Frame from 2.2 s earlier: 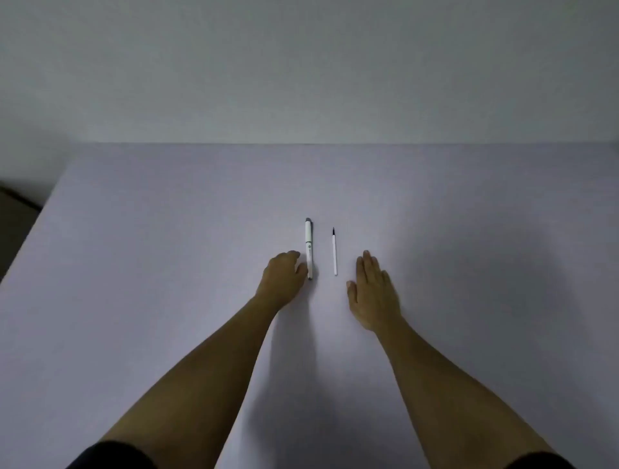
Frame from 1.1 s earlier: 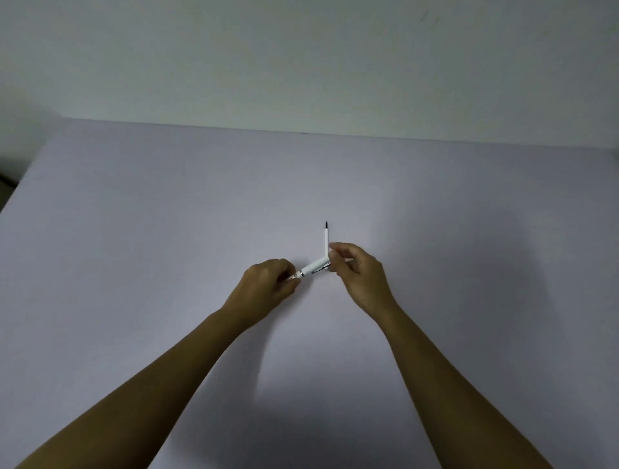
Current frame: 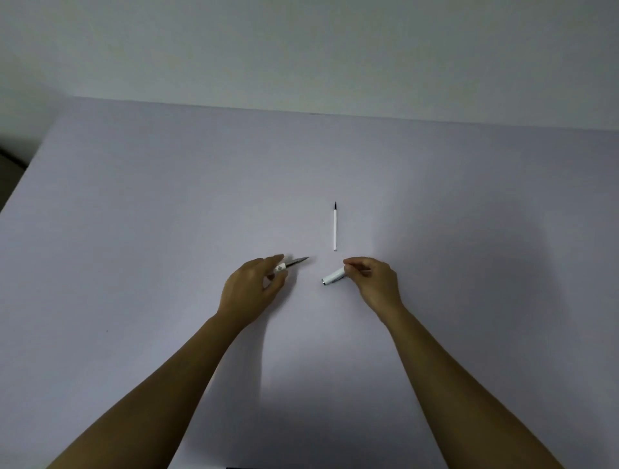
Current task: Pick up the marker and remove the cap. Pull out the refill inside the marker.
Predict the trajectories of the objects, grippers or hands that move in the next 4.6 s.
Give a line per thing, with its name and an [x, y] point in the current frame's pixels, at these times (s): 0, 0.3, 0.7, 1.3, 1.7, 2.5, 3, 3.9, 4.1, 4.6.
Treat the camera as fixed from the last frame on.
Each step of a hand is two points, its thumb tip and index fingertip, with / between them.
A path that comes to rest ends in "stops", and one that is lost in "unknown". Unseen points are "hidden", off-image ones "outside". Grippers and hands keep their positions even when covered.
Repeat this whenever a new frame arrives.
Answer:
white marker body: [274, 271] [276, 271] [292, 263] [314, 264] [317, 268] [316, 266] [317, 259] [314, 251] [315, 252] [296, 258]
silver marker tip section: [296, 261] [301, 253] [320, 251] [339, 261] [339, 268] [342, 262] [343, 256] [340, 247] [347, 246] [381, 235]
left hand: [284, 271]/[282, 258] [280, 271]/[283, 266] [298, 263]/[303, 255] [315, 265]/[300, 273] [316, 272]/[301, 273] [318, 271]/[300, 270] [317, 264]/[304, 263] [315, 257]/[302, 256] [316, 259]/[303, 258] [296, 260]/[288, 269]
right hand: [348, 266]/[346, 261] [347, 264]/[348, 261] [352, 231]/[347, 234] [339, 263]/[338, 260] [338, 263]/[340, 269] [337, 262]/[342, 262] [339, 246]/[337, 256] [337, 240]/[338, 239] [341, 247]/[341, 244] [384, 235]/[383, 227]

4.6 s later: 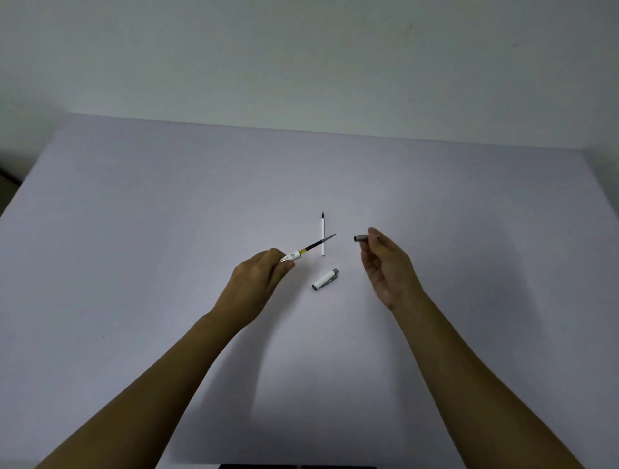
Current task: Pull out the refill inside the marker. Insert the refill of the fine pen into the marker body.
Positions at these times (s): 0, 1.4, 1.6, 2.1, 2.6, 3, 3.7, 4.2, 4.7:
white marker body: [287, 258] [298, 250] [295, 251] [279, 239] [277, 238] [274, 239] [283, 242] [299, 235] [300, 234]
silver marker tip section: [364, 238] [334, 286] stops
clear refill with black and yellow ink: [315, 245] [331, 225] [341, 208] [341, 212] [330, 208] [333, 230] stops
white fine pen refill: [323, 234] [323, 234] [323, 234] [323, 234] [323, 234] [320, 234] [314, 204] [324, 210] [320, 215]
left hand: [288, 261]/[280, 269] [300, 253]/[292, 260] [296, 255]/[287, 262] [280, 241]/[272, 251] [279, 240]/[268, 254] [276, 239]/[266, 253] [281, 245]/[282, 254] [297, 239]/[297, 243] [297, 239]/[296, 246]
right hand: [366, 239]/[365, 231] [332, 224]/[327, 225] [345, 206]/[342, 207] [338, 218]/[343, 220] [332, 218]/[340, 219] [320, 224]/[327, 217] [320, 195]/[321, 190] [330, 197]/[322, 205] [336, 265]/[345, 269]

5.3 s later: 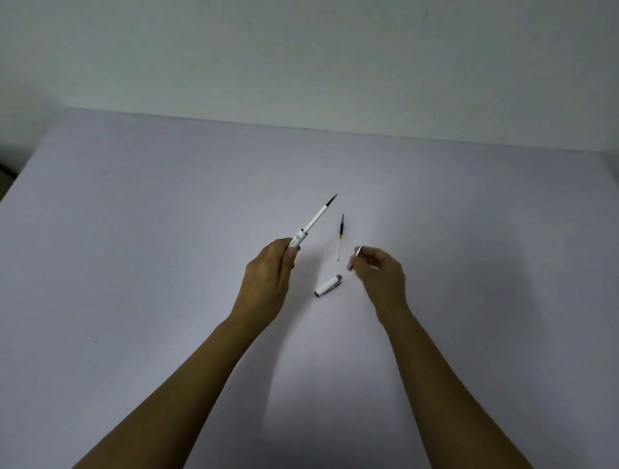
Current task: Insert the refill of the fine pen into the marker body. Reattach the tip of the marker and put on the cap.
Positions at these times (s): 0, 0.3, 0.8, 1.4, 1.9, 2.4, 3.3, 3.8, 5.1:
white marker body: [295, 242] [301, 249] [299, 250] [303, 245] [310, 245] [306, 257] stops
silver marker tip section: [354, 258] [366, 202] [358, 199] [351, 213] [336, 231] [334, 253] [336, 247] [334, 255] [337, 254]
white fine pen refill: [316, 218] [322, 227] [321, 231] [321, 233] hidden hidden hidden hidden hidden
left hand: [290, 247]/[297, 254] [297, 252]/[305, 257] [295, 256]/[299, 258] [298, 251]/[300, 250] [306, 249]/[308, 246] [304, 257]/[307, 253] [299, 256]/[294, 258] stops
right hand: [355, 253]/[355, 250] [371, 199]/[374, 194] [363, 198]/[364, 191] [354, 211]/[357, 203] [338, 231]/[340, 226] [339, 251]/[339, 256] [336, 250]/[338, 247] [333, 258]/[336, 252] [329, 259]/[333, 253]

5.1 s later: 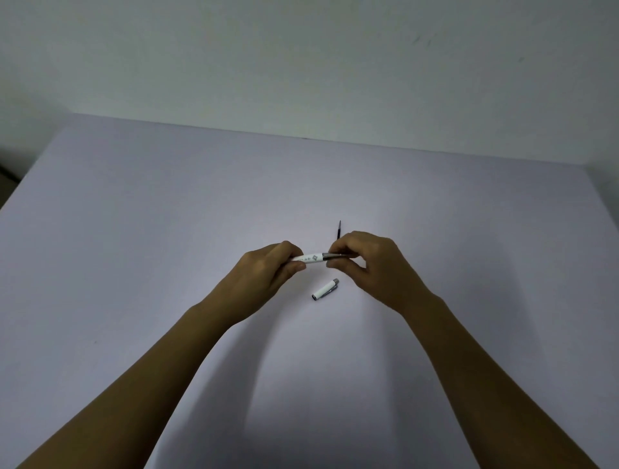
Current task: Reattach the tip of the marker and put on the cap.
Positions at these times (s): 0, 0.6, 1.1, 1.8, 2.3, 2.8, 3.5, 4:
white marker body: [305, 258] [307, 261] [303, 260] [281, 262] [285, 261] [289, 262] [299, 259] [313, 243]
white marker cap with clip: [325, 289] [325, 289] [325, 289] [322, 287] [337, 252] [318, 255] [312, 246] [314, 222]
silver marker tip section: [335, 256] [336, 258] [328, 257] [311, 256] [311, 255] hidden hidden hidden
left hand: [301, 261]/[295, 260] [304, 263]/[300, 260] [301, 263]/[296, 260] [279, 266]/[276, 263] [282, 264]/[279, 263] [285, 267]/[283, 265] [299, 257]/[288, 270] [317, 246]/[309, 252]
right hand: [327, 260]/[330, 256] [328, 259]/[328, 256] [325, 250]/[328, 259] [328, 285]/[325, 278] [348, 253]/[342, 242] [330, 252]/[322, 243] [348, 266]/[360, 245] [350, 270]/[361, 247]

